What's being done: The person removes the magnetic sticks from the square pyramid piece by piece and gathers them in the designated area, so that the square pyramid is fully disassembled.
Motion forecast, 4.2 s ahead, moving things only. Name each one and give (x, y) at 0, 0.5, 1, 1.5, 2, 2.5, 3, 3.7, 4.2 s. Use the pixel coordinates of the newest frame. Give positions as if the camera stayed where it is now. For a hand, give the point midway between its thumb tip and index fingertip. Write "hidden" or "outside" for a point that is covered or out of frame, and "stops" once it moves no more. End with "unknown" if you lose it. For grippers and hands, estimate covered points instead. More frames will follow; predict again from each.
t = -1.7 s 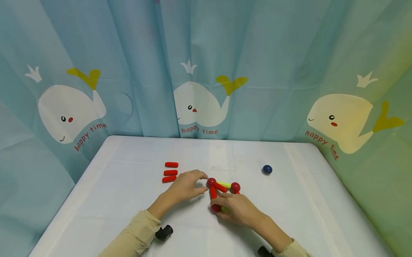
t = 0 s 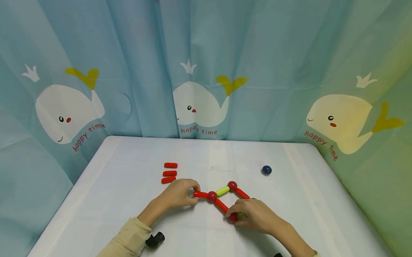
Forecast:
red magnetic stick: (201, 195) (203, 194) (205, 196) (199, 196) (168, 177) (154, 167) stops
red magnetic stick: (221, 206) (223, 204) (224, 205) (225, 207) (230, 208) (230, 208) (230, 208) (219, 213) (222, 217)
red magnetic stick: (242, 193) (241, 190) (246, 191) (245, 192) (250, 194) (250, 194) (250, 195) (239, 196) (236, 197)
yellow magnetic stick: (223, 191) (228, 188) (229, 189) (229, 191) (234, 191) (234, 192) (233, 193) (222, 196) (217, 200)
yellow magnetic stick: (241, 215) (246, 211) (250, 207) (255, 204) (259, 205) (260, 206) (260, 206) (248, 207) (241, 216)
red magnetic ball: (212, 196) (215, 197) (215, 198) (217, 205) (221, 205) (221, 205) (221, 205) (210, 210) (209, 210)
red magnetic ball: (232, 186) (235, 185) (234, 184) (233, 186) (238, 188) (238, 188) (238, 189) (226, 191) (224, 190)
left hand: (205, 197) (209, 197) (210, 199) (203, 199) (173, 180) (160, 170) (160, 174) (184, 175) (214, 201)
right hand: (238, 221) (228, 203) (223, 200) (225, 207) (229, 207) (229, 208) (229, 208) (218, 212) (238, 200)

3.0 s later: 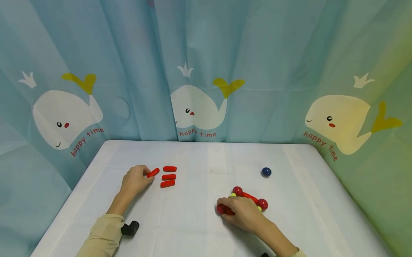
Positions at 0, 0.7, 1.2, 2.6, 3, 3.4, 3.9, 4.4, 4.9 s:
red magnetic stick: (229, 211) (219, 217) (221, 220) (201, 206) (195, 195) (194, 194) (194, 193) (187, 192) (187, 192)
red magnetic stick: (250, 198) (238, 199) (235, 199) (226, 200) (222, 199) (220, 200) (220, 200) (213, 198) (213, 198)
yellow magnetic stick: (232, 196) (221, 198) (217, 203) (209, 191) (204, 189) (203, 188) (203, 187) (197, 185) (197, 186)
yellow magnetic stick: (259, 208) (248, 209) (241, 219) (222, 214) (216, 213) (215, 213) (215, 213) (208, 211) (207, 211)
red magnetic ball: (221, 208) (210, 214) (208, 213) hidden (192, 191) (191, 188) (192, 188) (185, 185) (185, 185)
red magnetic ball: (238, 191) (225, 193) (224, 193) (217, 189) (216, 188) (216, 189) (216, 188) (209, 186) (209, 186)
red magnetic ball: hidden hidden (235, 226) (208, 219) hidden hidden hidden hidden hidden
red magnetic ball: (262, 204) (251, 205) hidden (234, 211) (229, 211) (227, 213) (227, 214) (244, 205) (267, 185)
left hand: (159, 177) (183, 178) (214, 204) (218, 203) (225, 215) (224, 215) (223, 215) (217, 212) (216, 213)
right hand: (229, 211) (218, 216) (237, 202) (240, 213) (235, 214) (234, 215) (235, 216) (253, 206) (274, 186)

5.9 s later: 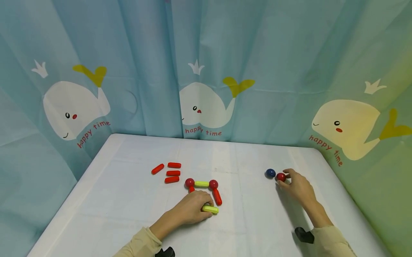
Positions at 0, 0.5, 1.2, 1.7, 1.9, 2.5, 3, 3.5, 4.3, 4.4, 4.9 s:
red magnetic stick: (191, 189) (196, 190) (203, 191) (203, 192) (204, 194) (210, 197) (210, 197) (210, 198) (216, 199) stops
red magnetic stick: (217, 197) (218, 196) (228, 188) (226, 188) (226, 189) (231, 191) (231, 191) (232, 192) (237, 193) stops
yellow magnetic stick: (202, 184) (202, 185) (210, 184) (209, 183) (210, 184) (216, 186) (216, 186) (217, 186) (221, 187) stops
yellow magnetic stick: (210, 209) (213, 208) (226, 209) (213, 210) (209, 208) (205, 206) (205, 206) (204, 207) (156, 181) stops
red magnetic ball: (189, 183) (190, 185) (198, 188) (198, 185) (198, 186) (204, 187) (204, 187) (205, 187) (209, 189) stops
red magnetic ball: (213, 185) (214, 184) (219, 180) (221, 180) (221, 181) (227, 184) (227, 185) (228, 185) (232, 185) stops
red magnetic ball: hidden hidden hidden (216, 206) (215, 207) (217, 209) (217, 210) (217, 210) (224, 210) stops
left hand: (219, 212) (221, 210) (236, 211) (221, 212) (217, 211) (213, 209) (213, 208) (212, 210) (165, 183) stops
right hand: (289, 177) (292, 178) (267, 188) (229, 207) (221, 209) (224, 212) (225, 214) (227, 213) (232, 214) stops

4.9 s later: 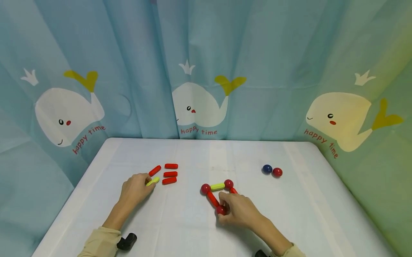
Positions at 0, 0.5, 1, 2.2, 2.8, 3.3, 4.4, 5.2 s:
red magnetic stick: (213, 199) (213, 199) (209, 203) (206, 211) (205, 209) (202, 208) (201, 210) (206, 211)
red magnetic stick: (233, 191) (233, 191) (228, 190) (216, 189) (215, 188) (213, 188) (210, 189) (216, 191)
yellow magnetic stick: (217, 186) (217, 186) (209, 188) (201, 192) (200, 190) (198, 189) (196, 191) hidden
red magnetic ball: (229, 184) (228, 184) (220, 183) (204, 187) (203, 185) (201, 184) (198, 186) (204, 189)
red magnetic ball: (221, 210) (221, 209) (220, 211) (219, 214) (218, 210) (226, 207) (288, 178) (288, 177)
left hand: (160, 185) (159, 183) (193, 192) (216, 213) (214, 212) (211, 210) (210, 212) (216, 213)
right hand: (230, 213) (230, 213) (229, 214) (227, 217) (229, 215) (232, 210) (297, 177) (297, 177)

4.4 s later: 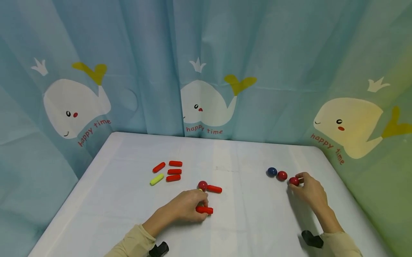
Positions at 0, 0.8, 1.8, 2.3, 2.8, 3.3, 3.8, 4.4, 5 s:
red magnetic stick: (205, 210) (210, 211) (212, 203) (209, 205) (207, 213) (194, 207) (177, 191) (176, 186) (175, 186)
red magnetic stick: (214, 189) (221, 192) (236, 194) (233, 192) (233, 190) (245, 190) (245, 189) (243, 188) (227, 186)
yellow magnetic stick: (200, 190) hidden (220, 202) (219, 198) (221, 199) (234, 199) (234, 200) (233, 200) (226, 204)
red magnetic ball: hidden hidden (214, 215) (215, 215) (220, 216) (234, 216) stops
red magnetic ball: (203, 186) (208, 189) (224, 191) (221, 190) (222, 190) (233, 190) (234, 190) (231, 191) (219, 193)
left hand: (213, 212) (219, 214) (220, 208) (217, 210) (216, 215) (203, 210) (185, 194) (185, 187) (203, 195)
right hand: (302, 182) (303, 181) (255, 197) (223, 217) (225, 220) (237, 220) (240, 220) (240, 221) (238, 222)

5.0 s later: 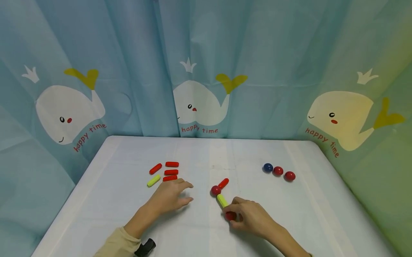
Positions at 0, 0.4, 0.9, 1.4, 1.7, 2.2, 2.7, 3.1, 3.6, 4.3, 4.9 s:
red magnetic stick: (223, 183) (207, 187) (203, 188) (202, 190) (200, 188) (200, 188) (200, 188) (210, 190) (219, 197) (223, 196) (237, 194)
yellow magnetic stick: (223, 201) (218, 209) (218, 210) (220, 211) (217, 208) (216, 209) (216, 207) (213, 205) (210, 204) (208, 209) (186, 199)
red magnetic ball: (230, 216) (230, 217) (231, 215) (233, 214) (258, 197) (280, 182) (280, 181) (281, 180) (281, 182) (282, 185) (282, 185)
red magnetic ball: (216, 191) (205, 204) (206, 207) (207, 209) (204, 208) (204, 208) (205, 207) (206, 209) (217, 211) (221, 210) (233, 209)
left hand: (200, 194) (219, 205) (220, 210) (222, 213) (219, 212) (218, 212) (218, 210) (219, 209) (222, 209) (220, 211) (198, 201)
right hand: (235, 219) (236, 221) (238, 220) (240, 217) (264, 199) (285, 183) (287, 182) (287, 180) (275, 181) (227, 214) (240, 212)

